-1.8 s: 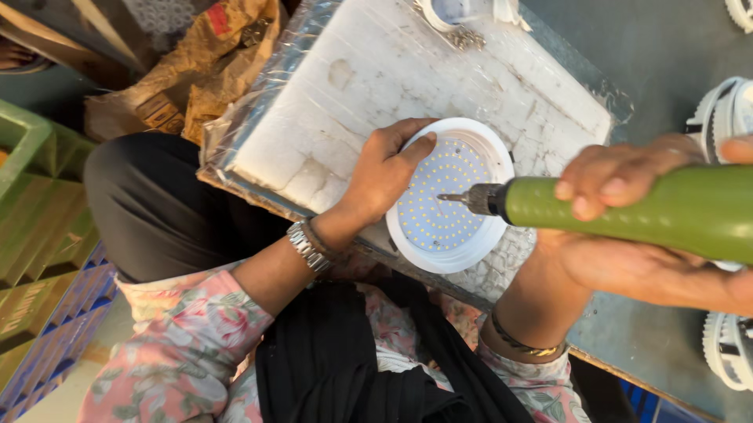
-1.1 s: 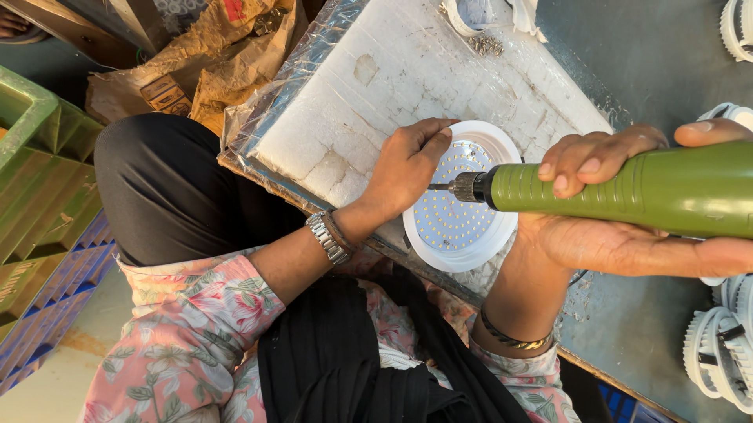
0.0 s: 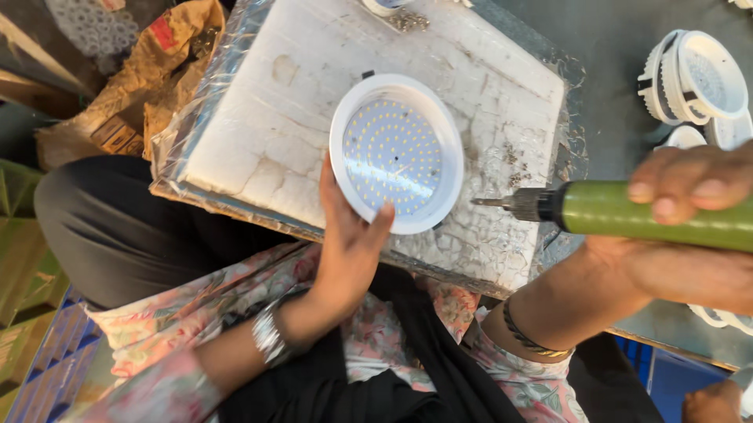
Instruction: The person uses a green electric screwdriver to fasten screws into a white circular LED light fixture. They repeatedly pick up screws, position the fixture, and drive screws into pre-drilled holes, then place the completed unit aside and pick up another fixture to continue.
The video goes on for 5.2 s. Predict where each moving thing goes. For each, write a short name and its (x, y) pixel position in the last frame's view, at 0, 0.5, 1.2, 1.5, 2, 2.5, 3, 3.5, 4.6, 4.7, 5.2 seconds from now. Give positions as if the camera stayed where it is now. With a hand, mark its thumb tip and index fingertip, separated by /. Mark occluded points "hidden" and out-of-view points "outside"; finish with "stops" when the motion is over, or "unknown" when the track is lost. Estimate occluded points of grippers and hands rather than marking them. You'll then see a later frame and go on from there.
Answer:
green electric screwdriver: (635, 209) (671, 153) (652, 106) (663, 119) (659, 86) (671, 96) (743, 160) outside (717, 137) (707, 137) (673, 122)
white round LED fixture: (397, 154) (413, 160) (418, 159) (417, 163) (416, 164) (418, 166) (424, 156) (440, 164) stops
left hand: (391, 206)/(336, 141) (440, 205)/(453, 179) (447, 213)/(453, 185) (450, 198)/(452, 186) (449, 199)/(452, 186) (449, 193)/(453, 184) (456, 172)/(463, 156) (459, 202)/(469, 178) (462, 208)/(466, 183) stops
right hand: outside/(721, 183) outside/(692, 111) outside/(668, 74) outside/(676, 83) outside/(652, 61) outside/(662, 63) outside/(752, 145) outside/(732, 122) outside/(672, 100) outside/(671, 100) outside/(650, 92)

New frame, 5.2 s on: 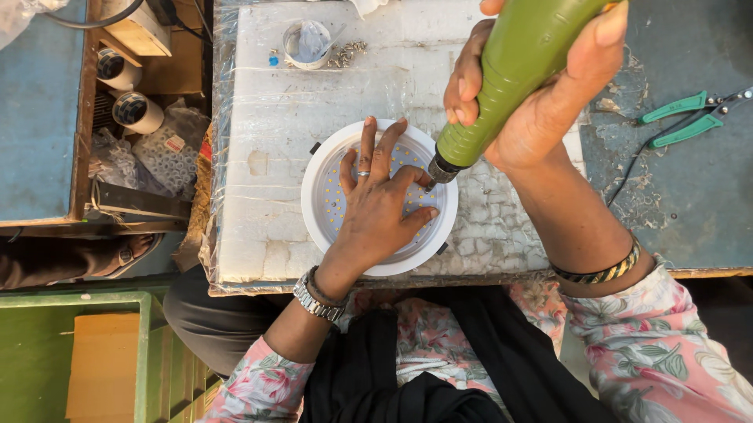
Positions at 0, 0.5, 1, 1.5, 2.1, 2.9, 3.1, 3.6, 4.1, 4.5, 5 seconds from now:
green electric screwdriver: (515, 61) (514, 63) (560, 80) (594, 72) (607, 67) (526, 131) (518, 129) (547, 172) (522, 187) (627, 90) (743, 111)
white round LED fixture: (380, 197) (389, 197) (384, 207) (386, 209) (377, 214) (361, 211) (361, 212) (355, 205) (355, 205) (360, 207) (354, 205)
left hand: (432, 215)/(424, 191) (430, 198)/(427, 182) (427, 200)/(424, 188) (409, 101)/(426, 83) (422, 285)/(418, 236) (410, 275)/(402, 229) (401, 268)/(400, 229) (392, 259)/(384, 220) (392, 261)/(384, 221) (392, 263)/(395, 228) (420, 241)/(407, 223)
right hand: (624, 47)/(486, 40) (592, 47)/(479, 28) (661, 54)/(539, 43) (687, 38)/(611, 53) (666, 30)/(650, 51) (684, 159)/(516, 84) (685, 167)/(509, 84) (718, 219)/(544, 137) (665, 218)/(516, 125) outside/(672, 12) outside

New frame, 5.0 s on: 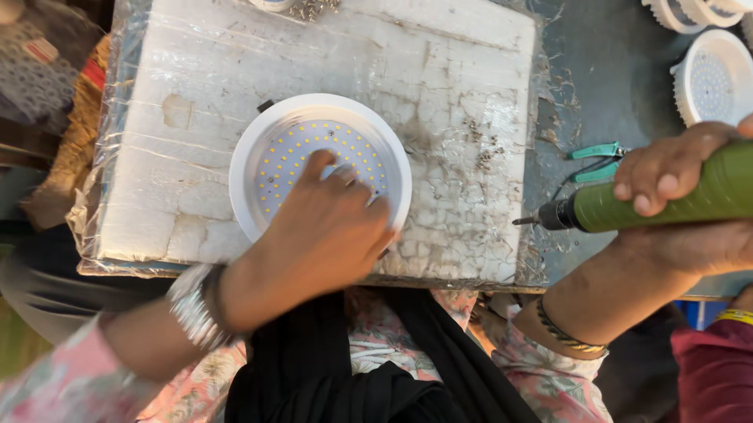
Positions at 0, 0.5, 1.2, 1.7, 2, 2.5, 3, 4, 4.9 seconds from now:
green electric screwdriver: (671, 194) (702, 156) (568, 172) (544, 167) (511, 137) (507, 137) (494, 138) (492, 178) hidden
white round LED fixture: (320, 182) (320, 182) (320, 182) (320, 182) (313, 186) (314, 188) (304, 186) (294, 159) (340, 185)
left hand: (384, 241)/(372, 219) (435, 188)/(436, 191) (381, 238)/(362, 226) (380, 227)/(364, 219) (379, 232)/(370, 204) (382, 236)/(372, 201) (379, 233)/(371, 198) (374, 221)/(356, 132) (279, 159)/(269, 126)
right hand: outside/(699, 174) outside/(721, 118) outside/(602, 110) (717, 242)/(557, 119) (626, 184)/(506, 76) (615, 190)/(508, 77) (621, 194)/(512, 78) (577, 205)/(516, 181) (401, 256)/(439, 165)

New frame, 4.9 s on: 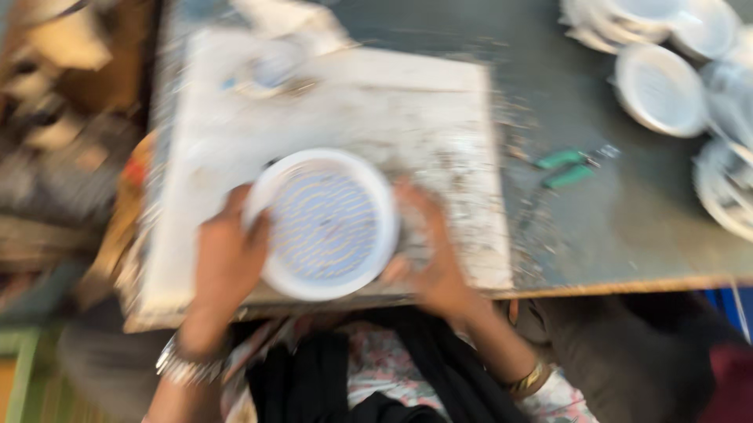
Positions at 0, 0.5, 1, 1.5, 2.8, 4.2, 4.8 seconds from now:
white round LED fixture: (321, 223) (544, 129) (644, 113) (615, 141) stops
white round LED fixture: hidden hidden hidden hidden (414, 68) (326, 269) (322, 268)
left hand: (270, 214)/(258, 189) (362, 196)/(367, 174) (365, 208)/(366, 199) (380, 209)/(381, 201) (337, 189)/(334, 172) (352, 342)/(333, 283) (354, 331)/(332, 284)
right hand: (380, 270)/(396, 189) (560, 188)/(576, 181) (624, 127)/(639, 116) (532, 76)/(544, 48) (424, 133)/(425, 124) (350, 352)/(349, 305) (347, 362)/(343, 320)

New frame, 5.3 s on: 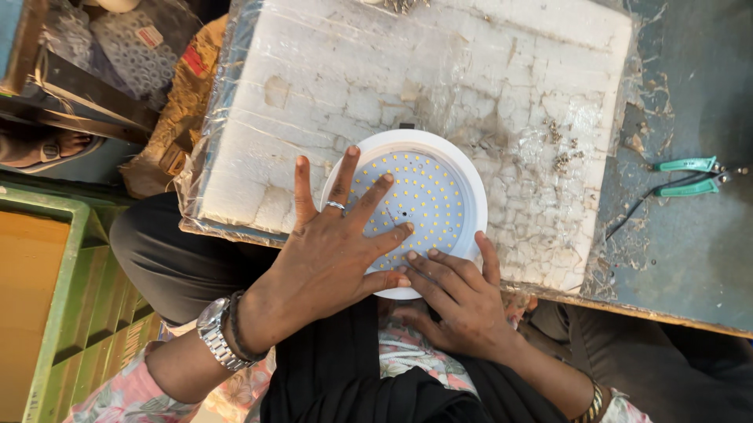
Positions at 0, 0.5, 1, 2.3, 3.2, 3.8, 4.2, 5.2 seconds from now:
white round LED fixture: (404, 213) (404, 215) (403, 219) (409, 226) (395, 228) (397, 228) (402, 227) (391, 229)
left hand: (408, 283)/(409, 230) (418, 302)/(421, 235) (420, 304)/(417, 238) (406, 309)/(414, 249) (398, 314)/(393, 246) (400, 313)/(394, 248) (404, 303)/(399, 242) (546, 182)/(534, 182)
right hand: (396, 314)/(407, 271) (391, 321)/(399, 278) (388, 324)/(396, 280) (385, 314)/(394, 289) (400, 301)/(402, 267) (401, 298)/(404, 266) (401, 307)/(410, 265) outside

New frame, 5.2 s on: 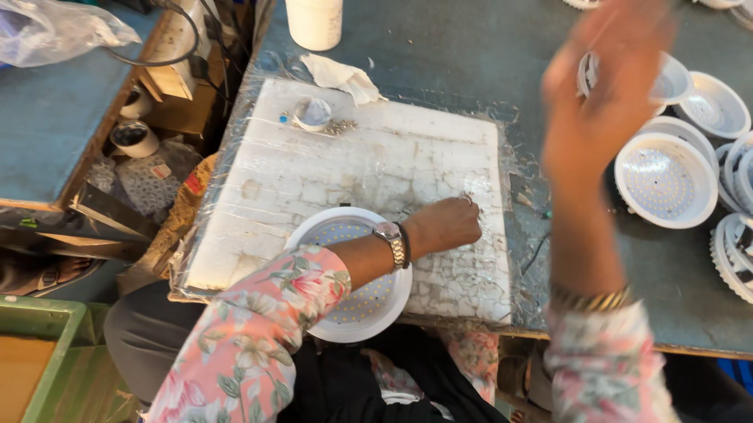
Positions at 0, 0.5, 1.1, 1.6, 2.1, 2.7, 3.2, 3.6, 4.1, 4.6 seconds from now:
green electric screwdriver: hidden hidden (482, 34) (513, 108) (446, 151) (442, 153) (446, 175) (462, 187) (464, 183) (449, 168)
left hand: (464, 233)/(456, 234) (476, 258)/(469, 258) (459, 223)/(461, 227) (357, 253)/(366, 252) (376, 202)/(379, 199) (349, 258)/(348, 251) (339, 254)/(350, 242) (360, 263)/(376, 233) (369, 264)/(381, 232) (378, 261)/(373, 243)

